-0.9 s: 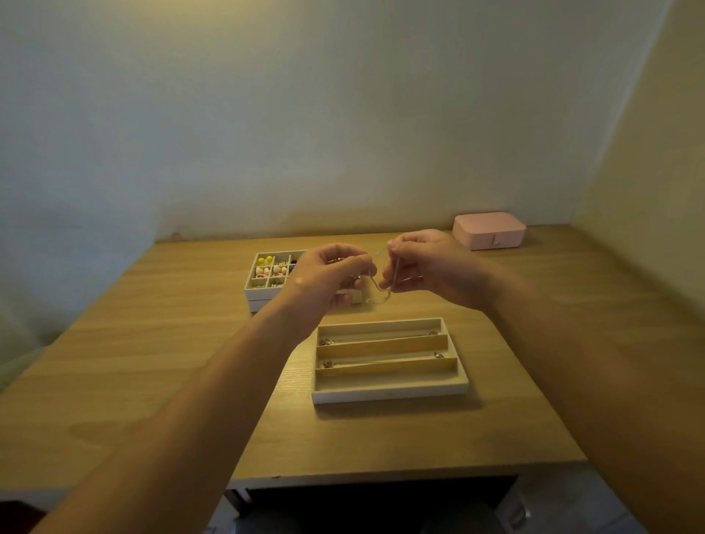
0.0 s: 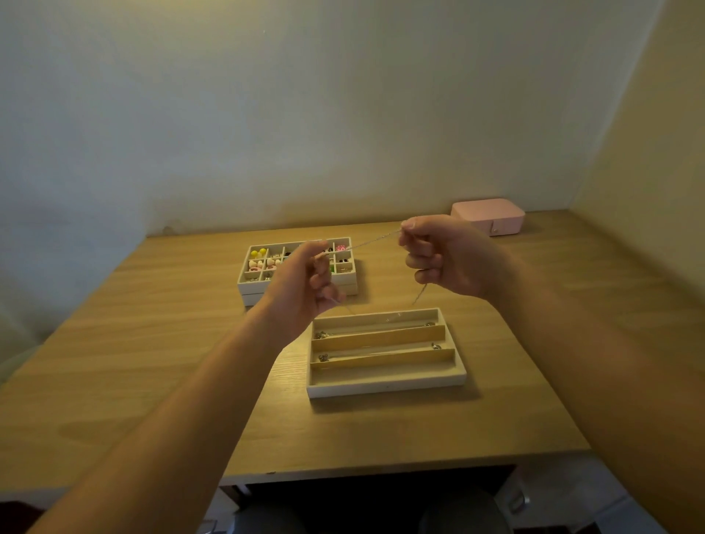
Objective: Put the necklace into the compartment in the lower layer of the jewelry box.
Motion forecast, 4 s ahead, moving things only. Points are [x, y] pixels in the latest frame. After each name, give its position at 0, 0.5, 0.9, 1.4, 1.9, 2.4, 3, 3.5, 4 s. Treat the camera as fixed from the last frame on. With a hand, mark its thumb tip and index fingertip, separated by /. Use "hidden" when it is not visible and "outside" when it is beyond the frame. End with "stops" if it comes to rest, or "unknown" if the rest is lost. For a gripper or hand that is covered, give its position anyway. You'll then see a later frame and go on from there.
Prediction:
thin silver necklace: [381, 297] [378, 298] [386, 273] [376, 296] [377, 363] [382, 374] stops
left hand: [328, 246]/[320, 270] [325, 250]/[338, 267] [350, 264]/[354, 281] [313, 288]/[320, 294] [319, 357]/[315, 364] [329, 359]/[326, 360] [318, 363]/[330, 366] [314, 363]/[326, 366] [318, 365]/[325, 372]
right hand: [401, 228]/[401, 245] [415, 262]/[423, 252] [416, 246]/[417, 261] [432, 304]/[430, 302] [440, 356]/[436, 354] [444, 360]/[442, 353] [441, 340]/[433, 345] [443, 345]/[435, 352] [443, 342]/[436, 352]

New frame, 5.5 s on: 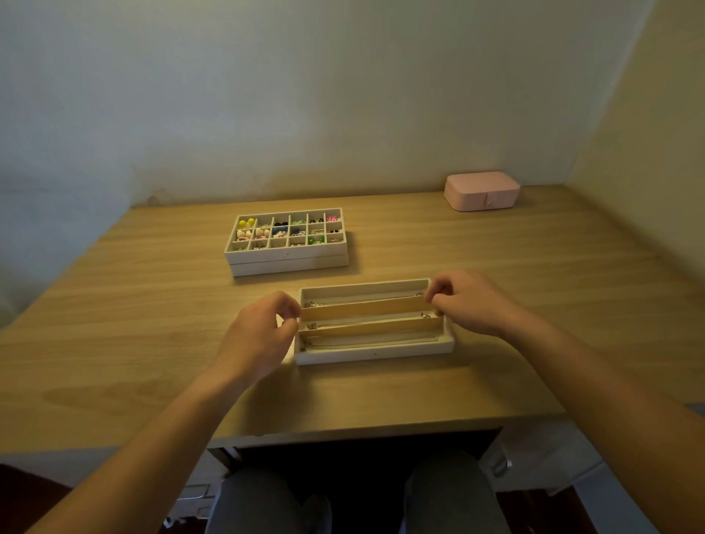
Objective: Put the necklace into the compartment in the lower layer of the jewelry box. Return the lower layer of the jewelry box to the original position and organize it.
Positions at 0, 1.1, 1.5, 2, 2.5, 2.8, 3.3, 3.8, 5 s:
white three-slot jewelry tray: [372, 322] [372, 322] [372, 322] [372, 322] [372, 322] [372, 322] [379, 335] [402, 276] [404, 224]
stacked white jewelry trays with earring grid: [287, 239] [286, 232] [290, 221] [363, 251] [377, 303] [376, 302] [380, 291] [401, 229] [404, 182]
left hand: [290, 316]/[302, 313] [234, 222]/[246, 228] [233, 204]/[252, 218] [290, 233]/[307, 243] [302, 284]/[320, 289] [308, 283]/[317, 288] [296, 282]/[330, 287] [344, 224]/[356, 235] [365, 223]/[358, 202]
right hand: [433, 295]/[423, 301] [323, 209]/[328, 219] [327, 193]/[331, 211] [422, 209]/[404, 233] [435, 255]/[416, 278] [436, 252]/[420, 268] [454, 261]/[423, 277] [467, 213]/[438, 222] [447, 208]/[450, 206]

